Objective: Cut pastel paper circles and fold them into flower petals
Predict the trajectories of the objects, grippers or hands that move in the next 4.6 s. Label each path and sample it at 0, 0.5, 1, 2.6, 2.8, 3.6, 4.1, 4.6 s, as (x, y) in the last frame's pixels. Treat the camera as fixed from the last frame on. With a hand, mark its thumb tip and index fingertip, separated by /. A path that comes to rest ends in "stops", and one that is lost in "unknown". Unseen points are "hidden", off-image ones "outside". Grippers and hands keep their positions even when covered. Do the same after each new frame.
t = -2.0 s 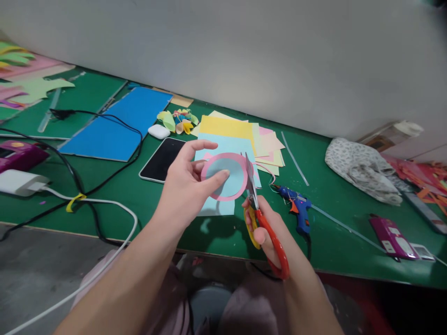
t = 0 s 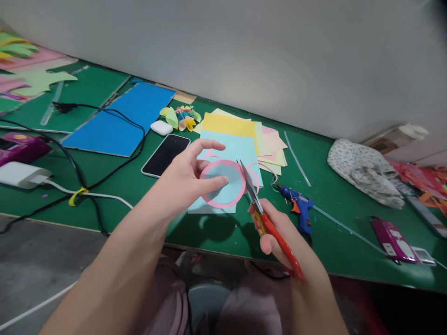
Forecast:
red and yellow scissors: (261, 213) (260, 215) (257, 215) hidden (261, 215) (289, 217) (294, 217) (297, 217)
blue paper circle with pink border: (223, 183) (219, 186) (218, 190) (220, 195) (224, 194) (247, 194) stops
left hand: (228, 179)/(224, 151) (224, 182)/(222, 154) (223, 186)/(223, 158) (226, 191)/(229, 164) (230, 190)/(233, 163) (256, 192)/(256, 164) (261, 188)/(259, 166) (259, 189)/(258, 166)
right hand: (263, 245)/(252, 218) (258, 247)/(254, 224) (236, 244)/(249, 222) unknown

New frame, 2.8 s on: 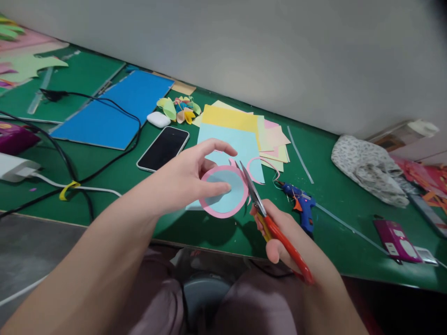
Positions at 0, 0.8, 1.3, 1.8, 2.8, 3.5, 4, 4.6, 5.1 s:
red and yellow scissors: (264, 215) (295, 217) (300, 217) (302, 217) (305, 220) (298, 221) (296, 220) (299, 220) (304, 221)
blue paper circle with pink border: (224, 192) (249, 192) (253, 193) (251, 193) (248, 196) (250, 198) (254, 203) stops
curled pink paper trimming: hidden (267, 201) (270, 205) (269, 205) (266, 209) (257, 214) (261, 221) (264, 217) (267, 218)
left hand: (230, 187)/(234, 158) (260, 189)/(259, 159) (265, 186)/(262, 161) (262, 186)/(262, 161) (258, 192)/(262, 169) (262, 195)/(267, 172) (265, 201)/(273, 177) (264, 201)/(274, 178) (265, 205)/(276, 183)
right hand: (267, 252)/(255, 222) (320, 261)/(280, 225) (297, 261)/(288, 227) (294, 243)/(297, 231) (296, 232)/(297, 232) (290, 265)/(284, 229) (290, 255)/(288, 231) (301, 250)/(288, 231) (301, 259)/(300, 236)

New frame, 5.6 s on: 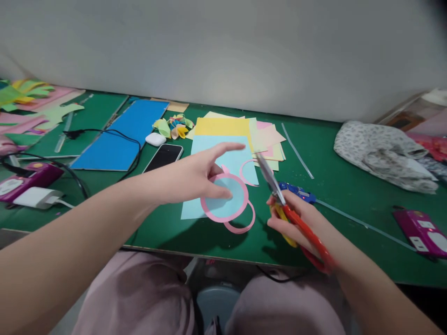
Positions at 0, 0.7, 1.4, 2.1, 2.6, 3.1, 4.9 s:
red and yellow scissors: (284, 207) (274, 179) (272, 179) (224, 202) (224, 201) (225, 202) hidden
blue paper circle with pink border: (225, 197) (231, 189) (238, 180) (194, 161) stops
left hand: (233, 193)/(241, 152) (236, 189)/(240, 147) (241, 175)/(228, 159) (195, 158)/(168, 147) (192, 157)/(169, 149) stops
right hand: (265, 219)/(269, 208) (245, 191)/(258, 178) (249, 179)/(262, 172) (200, 234)/(213, 190) (198, 230)/(213, 193) (200, 229)/(214, 191) unknown

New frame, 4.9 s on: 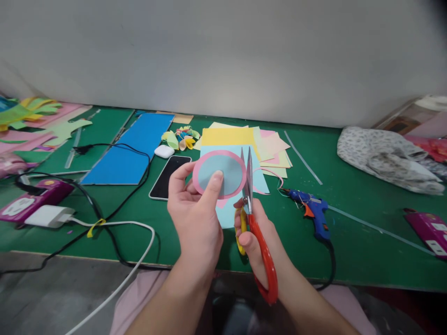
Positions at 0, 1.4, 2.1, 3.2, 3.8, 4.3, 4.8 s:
red and yellow scissors: hidden (249, 216) (251, 217) (259, 220) (261, 220) (262, 218) (263, 217)
blue paper circle with pink border: (219, 174) (207, 172) (203, 172) (202, 175) (201, 177) (215, 184) (218, 185)
left hand: (222, 171)/(197, 166) (210, 168)/(181, 153) (206, 168)/(177, 151) (206, 170)/(178, 148) (207, 170)/(179, 150) (220, 179)/(197, 156) (224, 181)/(202, 157)

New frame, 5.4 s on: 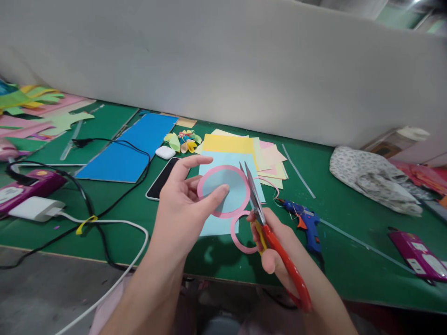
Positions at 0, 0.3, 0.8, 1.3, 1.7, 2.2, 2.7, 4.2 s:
red and yellow scissors: (263, 225) (265, 226) (269, 229) (275, 232) (283, 237) (289, 241) (291, 243) (260, 224)
blue paper circle with pink border: (223, 191) (223, 191) (223, 195) (225, 198) (230, 203) (234, 207) (234, 208) (230, 189)
left hand: (231, 188)/(212, 164) (231, 188)/(212, 164) (229, 189)/(213, 163) (230, 194)/(216, 165) (236, 198)/(224, 170) (241, 203)/(231, 174) (242, 202)/(233, 175) (235, 187)/(215, 166)
right hand: (267, 266)/(248, 228) (256, 262)/(250, 230) (252, 252)/(253, 231) (256, 267)/(265, 241) (267, 268)/(273, 247) (273, 271)/(286, 254) (275, 262)/(289, 255) (255, 263)/(244, 216)

